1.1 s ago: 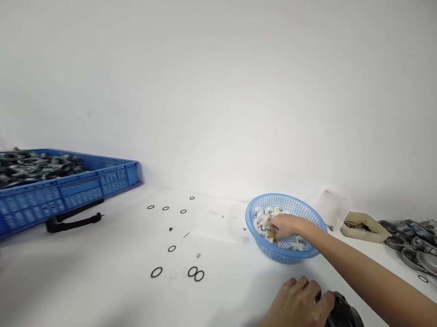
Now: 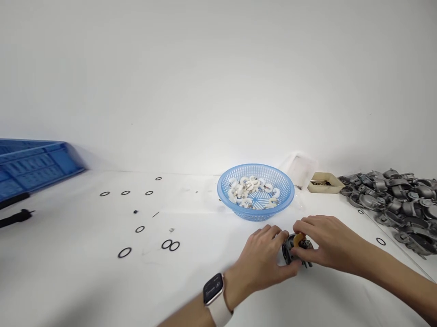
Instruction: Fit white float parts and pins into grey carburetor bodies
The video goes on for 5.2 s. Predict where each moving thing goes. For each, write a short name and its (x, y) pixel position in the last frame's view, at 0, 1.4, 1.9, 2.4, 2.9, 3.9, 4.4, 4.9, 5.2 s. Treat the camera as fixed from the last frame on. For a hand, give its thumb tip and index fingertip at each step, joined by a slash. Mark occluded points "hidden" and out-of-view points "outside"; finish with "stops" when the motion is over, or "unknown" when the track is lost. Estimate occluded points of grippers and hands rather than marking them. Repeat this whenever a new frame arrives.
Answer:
left hand: (295, 262)/(288, 245) (297, 253)/(297, 241) (298, 255)/(298, 240) (298, 254)/(298, 241) (299, 256)/(298, 241) (300, 256)/(298, 243) (297, 252)/(299, 241) stops

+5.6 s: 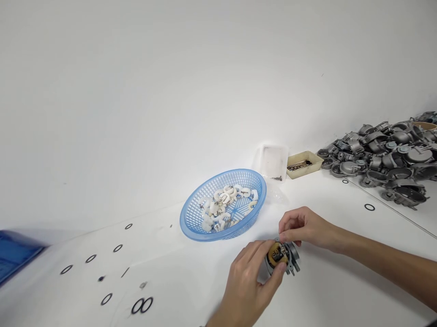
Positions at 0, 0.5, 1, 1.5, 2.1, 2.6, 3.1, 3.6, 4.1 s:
left hand: (279, 259)/(280, 245) (279, 259)/(281, 245) (279, 258)/(281, 245) (279, 259)/(280, 244) (280, 263)/(280, 245) (281, 265)/(281, 246) (280, 270)/(282, 252) stops
right hand: (278, 244)/(281, 238) (276, 244)/(281, 239) (275, 242)/(281, 239) (274, 240)/(281, 239) (276, 242)/(279, 245) (278, 245)/(280, 247) (279, 247)/(279, 251) (280, 248)/(278, 253) (293, 230)/(293, 233)

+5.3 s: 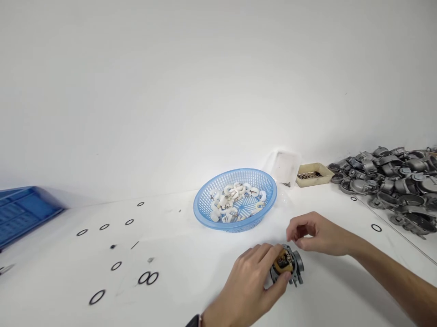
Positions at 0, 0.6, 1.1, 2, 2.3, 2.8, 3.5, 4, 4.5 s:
grey carburetor body: (287, 266) (288, 267) (288, 266) (288, 266) (288, 266) (288, 266) (405, 245) (417, 233) (427, 223)
yellow-brown float: (283, 263) (283, 262) (284, 261) (283, 260) (283, 260) (284, 260) (415, 242) hidden hidden
left hand: (284, 268)/(287, 256) (283, 268)/(288, 252) (284, 267)/(288, 250) (286, 266)/(287, 253) (286, 266)/(287, 252) (285, 264)/(284, 249) (274, 260)/(274, 247) (275, 257)/(273, 243) (275, 258)/(278, 250)
right hand: (301, 247)/(292, 243) (292, 250)/(287, 244) (287, 248)/(285, 245) (293, 266)/(287, 254) (293, 266)/(287, 256) (295, 272)/(281, 252) (408, 260)/(393, 233) unknown

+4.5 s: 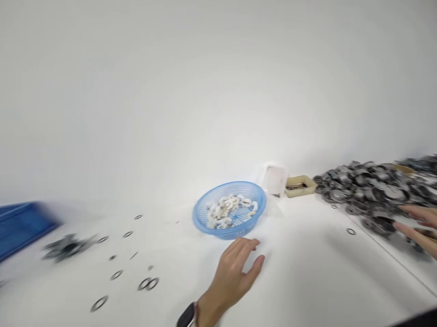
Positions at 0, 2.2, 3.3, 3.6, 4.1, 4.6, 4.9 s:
grey carburetor body: (66, 247) (178, 181) (277, 242) (269, 245) (277, 258) (281, 258) (283, 252)
left hand: (259, 253)/(262, 247) (188, 189)/(180, 168) (282, 261)/(276, 226) (275, 260)/(271, 239) (280, 278)/(274, 250) (276, 272)/(271, 249) (276, 258)/(271, 250)
right hand: (394, 224)/(394, 212) (290, 239)/(284, 232) (282, 235)/(276, 231) (276, 235)/(273, 238) (277, 229)/(274, 228) (229, 199)/(229, 194) (223, 203)/(224, 197)

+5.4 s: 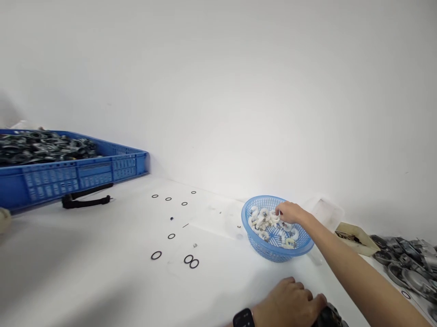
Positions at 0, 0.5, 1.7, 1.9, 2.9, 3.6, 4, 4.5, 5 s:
grey carburetor body: (330, 318) (329, 313) outside (329, 324) (335, 326) outside outside outside outside
white plastic float: hidden (278, 217) (330, 315) (331, 313) (327, 294) (329, 298) (327, 302) (323, 321) outside
left hand: (319, 323)/(319, 303) (322, 320)/(317, 305) outside/(320, 312) outside/(323, 309) (330, 289)/(316, 306) (331, 288)/(313, 309) (328, 296)/(311, 310) (330, 314)/outside (332, 315)/outside
right hand: (276, 220)/(275, 215) (274, 220)/(275, 215) outside/(323, 307) outside/(326, 308) (326, 311)/(318, 278) (328, 308)/(322, 284) (328, 312)/(321, 288) outside/(318, 313) outside/(320, 320)

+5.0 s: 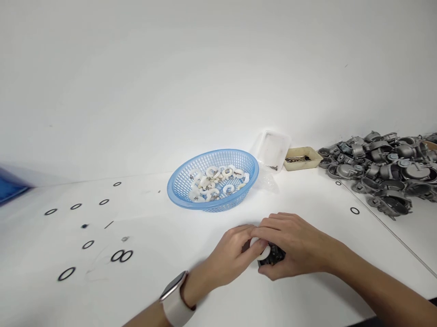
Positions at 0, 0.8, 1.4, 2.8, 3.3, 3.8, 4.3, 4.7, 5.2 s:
grey carburetor body: (272, 255) (268, 249) (263, 239) (262, 241) (264, 237) (261, 237) stops
white plastic float: (261, 248) (271, 219) (266, 226) (267, 230) (271, 219) (265, 226) stops
left hand: (266, 237)/(264, 251) (269, 261)/(267, 237) (262, 247)/(260, 236) (261, 248)/(264, 216) (261, 244)/(263, 224) (260, 243)/(264, 221) (261, 241)/(264, 221) stops
right hand: (265, 260)/(254, 247) (273, 228)/(267, 213) (270, 235)/(264, 221) (267, 239)/(262, 229) (269, 224)/(266, 215) (262, 237)/(256, 224) (262, 232)/(256, 221) stops

